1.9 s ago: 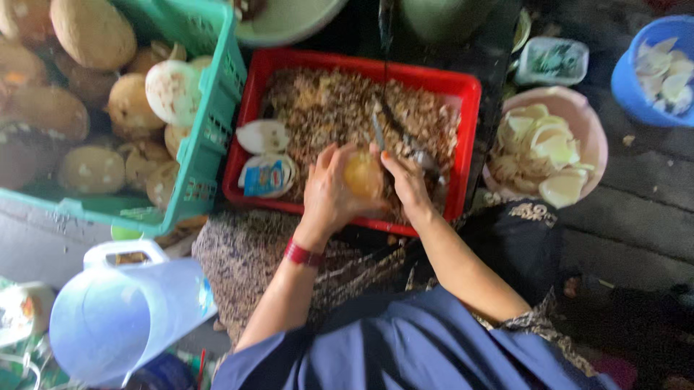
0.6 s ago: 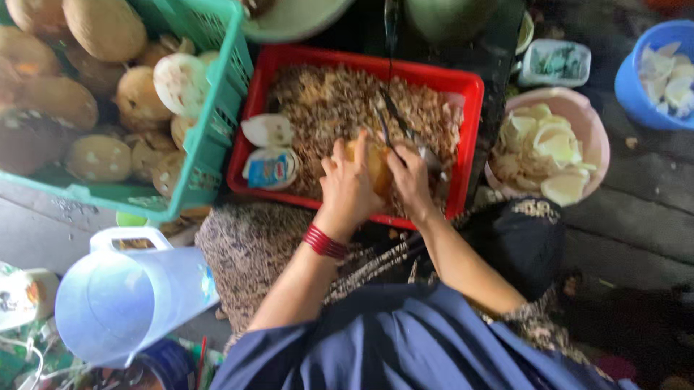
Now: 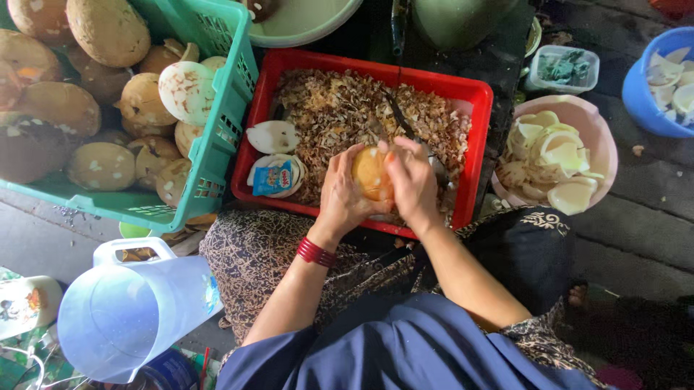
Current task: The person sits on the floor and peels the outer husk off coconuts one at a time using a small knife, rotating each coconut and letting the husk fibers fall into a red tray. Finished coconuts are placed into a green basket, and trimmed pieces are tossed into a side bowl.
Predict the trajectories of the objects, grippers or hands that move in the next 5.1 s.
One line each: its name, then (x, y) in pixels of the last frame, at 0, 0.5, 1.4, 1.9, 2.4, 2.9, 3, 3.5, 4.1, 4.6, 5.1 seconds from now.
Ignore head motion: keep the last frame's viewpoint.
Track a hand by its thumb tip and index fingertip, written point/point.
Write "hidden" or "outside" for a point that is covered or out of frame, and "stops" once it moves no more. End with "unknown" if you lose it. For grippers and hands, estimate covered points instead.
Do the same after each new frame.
small black-handled peeling knife: (386, 146) (394, 142) (377, 143) (383, 148) (379, 136) (343, 163) (377, 143) (352, 174) (379, 134) (397, 139) (347, 163)
left hand: (387, 204)/(359, 150) (385, 206)/(356, 142) (387, 206)/(367, 153) (383, 209)/(372, 154) (381, 200)/(363, 142) (388, 188)/(378, 142) (381, 200)/(370, 140) (388, 184)/(377, 135) (391, 197)/(372, 143) (385, 201)/(350, 141) (385, 171)/(371, 136)
right hand: (387, 157)/(382, 150) (400, 152)/(390, 144) (378, 152)/(371, 154) (394, 146)/(382, 149) (380, 151)/(375, 148) (371, 168)/(374, 164) (375, 158)/(375, 158) (374, 169)/(375, 164) (379, 154)/(382, 147) (403, 155)/(393, 149) (371, 163)/(372, 155)

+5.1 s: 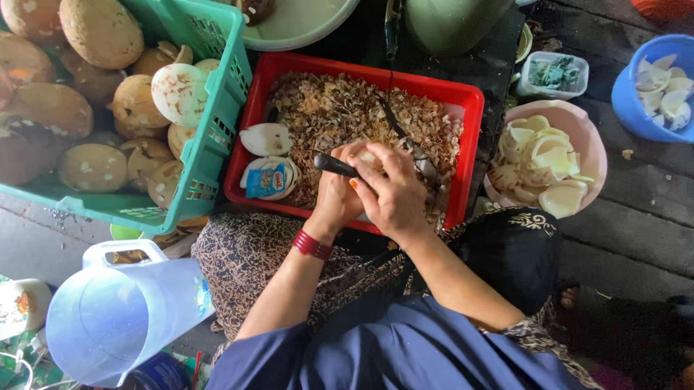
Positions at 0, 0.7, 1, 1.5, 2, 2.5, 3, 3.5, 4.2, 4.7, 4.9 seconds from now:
small black-handled peeling knife: (342, 168) (356, 159) (359, 156) (398, 143) (386, 143) (379, 150) (390, 153) (392, 139) (382, 138) (381, 140) (386, 153)
left hand: (380, 176)/(366, 141) (387, 191)/(371, 146) (388, 189)/(370, 145) (398, 198)/(371, 152) (389, 197)/(352, 146) (384, 199)/(361, 147) (379, 205)/(348, 147) (379, 206)/(339, 147) (378, 195)/(352, 147) (382, 200)/(350, 151) (379, 182)/(347, 143)
right hand: (366, 168)/(367, 160) (374, 162)/(375, 151) (382, 160)/(384, 151) (401, 156)/(390, 146) (396, 154)/(384, 144) (377, 154)/(376, 144) (398, 153)/(388, 149) (399, 153)/(381, 144) (378, 153)/(372, 140) (381, 150)/(372, 146) (383, 173)/(378, 163)

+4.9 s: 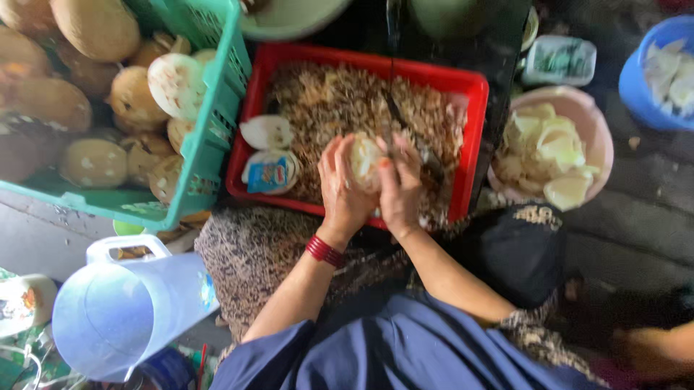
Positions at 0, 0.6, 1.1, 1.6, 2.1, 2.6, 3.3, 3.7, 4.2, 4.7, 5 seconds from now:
small black-handled peeling knife: (389, 146) (375, 126) (355, 147) (357, 151) (378, 135) (400, 134) (364, 147) (389, 132) (409, 135) (420, 132) (401, 137)
left hand: (382, 175)/(350, 137) (379, 189)/(359, 133) (384, 197)/(368, 137) (386, 172)/(379, 134) (380, 193)/(369, 132) (363, 184)/(352, 133) (386, 183)/(356, 135) (383, 186)/(356, 136) (377, 196)/(342, 134) (373, 206)/(348, 138) (385, 200)/(343, 135)
right hand: (387, 166)/(381, 156) (378, 148)/(372, 148) (373, 152)/(373, 146) (380, 156)/(376, 140) (377, 143)/(375, 133) (405, 139)/(391, 135) (369, 156)/(373, 143) (389, 147)/(387, 141) (414, 138)/(398, 134) (426, 135)/(410, 131) (405, 144)/(391, 140)

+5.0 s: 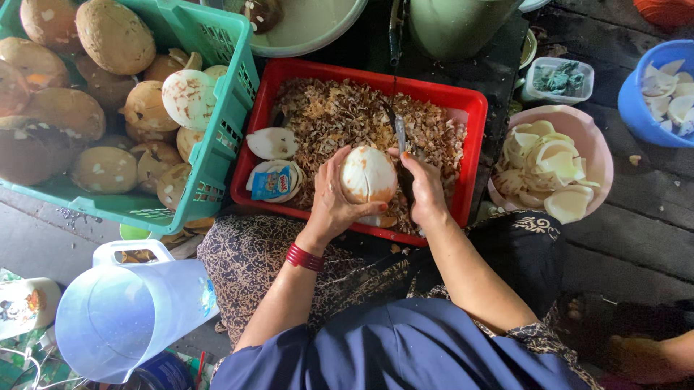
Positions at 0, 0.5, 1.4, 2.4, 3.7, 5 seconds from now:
small black-handled peeling knife: (402, 149) (400, 147) (390, 158) (394, 145) (389, 145) (368, 156)
left hand: (386, 210)/(346, 147) (390, 207)/(369, 138) (391, 203)/(368, 153) (391, 200)/(364, 157) (379, 207)/(350, 149) (381, 206)/(363, 151)
right hand: (406, 156)/(393, 152) (405, 156)/(392, 151) (392, 162)/(390, 150) (391, 150)/(386, 151) (400, 153)/(389, 151) (371, 169)/(370, 157)

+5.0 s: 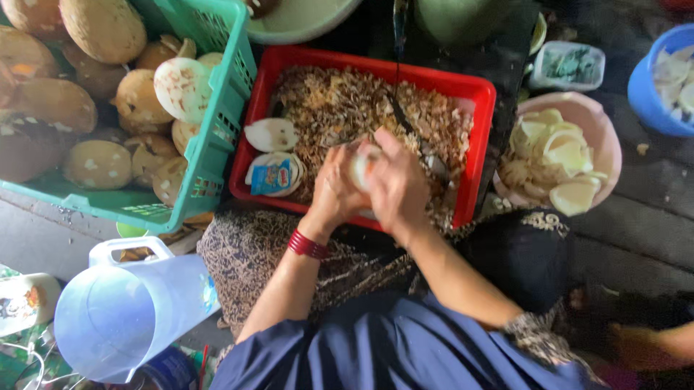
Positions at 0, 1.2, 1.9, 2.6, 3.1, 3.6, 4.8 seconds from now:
coconut with brown skin and white flesh: (367, 168) (369, 173) (366, 168) (361, 166) (365, 167) (368, 171) (336, 154)
small black-handled peeling knife: (371, 147) (402, 139) (364, 141) (402, 134) (408, 139) (422, 141) (431, 154)
left hand: (384, 199)/(366, 142) (392, 206)/(355, 145) (390, 193)/(369, 137) (384, 194)/(356, 141) (386, 203)/(338, 140) (385, 208)/(354, 141) (288, 146)/(341, 127)
right hand: (374, 161)/(373, 148) (406, 156)/(394, 152) (381, 155)/(381, 151) (396, 158)/(393, 154) (404, 149)/(392, 143) (410, 144)/(401, 141) (421, 158)/(421, 155)

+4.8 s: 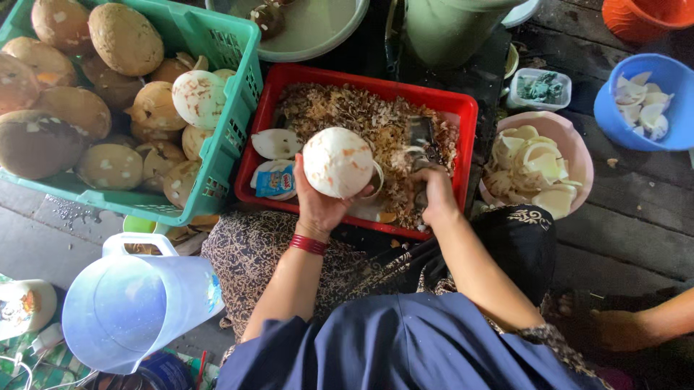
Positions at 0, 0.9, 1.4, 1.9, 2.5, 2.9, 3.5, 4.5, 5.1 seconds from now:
coconut with brown skin and white flesh: (337, 163) (322, 147) (320, 142) (326, 152) (323, 154) (317, 154) (362, 172) stops
large metal cleaver: (419, 143) (345, 120) (348, 142) (347, 153) (345, 158) (361, 175) (432, 172) stops
left hand: (293, 154)/(341, 138) (290, 149)/(308, 131) (309, 158)/(316, 133) (289, 137)/(318, 126) (295, 149)/(314, 136) (291, 146)/(309, 135) (371, 184)/(330, 152) (350, 186)/(337, 151) (347, 189)/(327, 156)
right hand: (414, 170)/(414, 167) (380, 190)/(374, 186) (356, 191)/(350, 193) (372, 198)/(370, 197) (362, 190)/(373, 181) (361, 181)/(372, 183) (377, 200)/(376, 145) (376, 186)/(379, 136) (368, 180)/(382, 142)

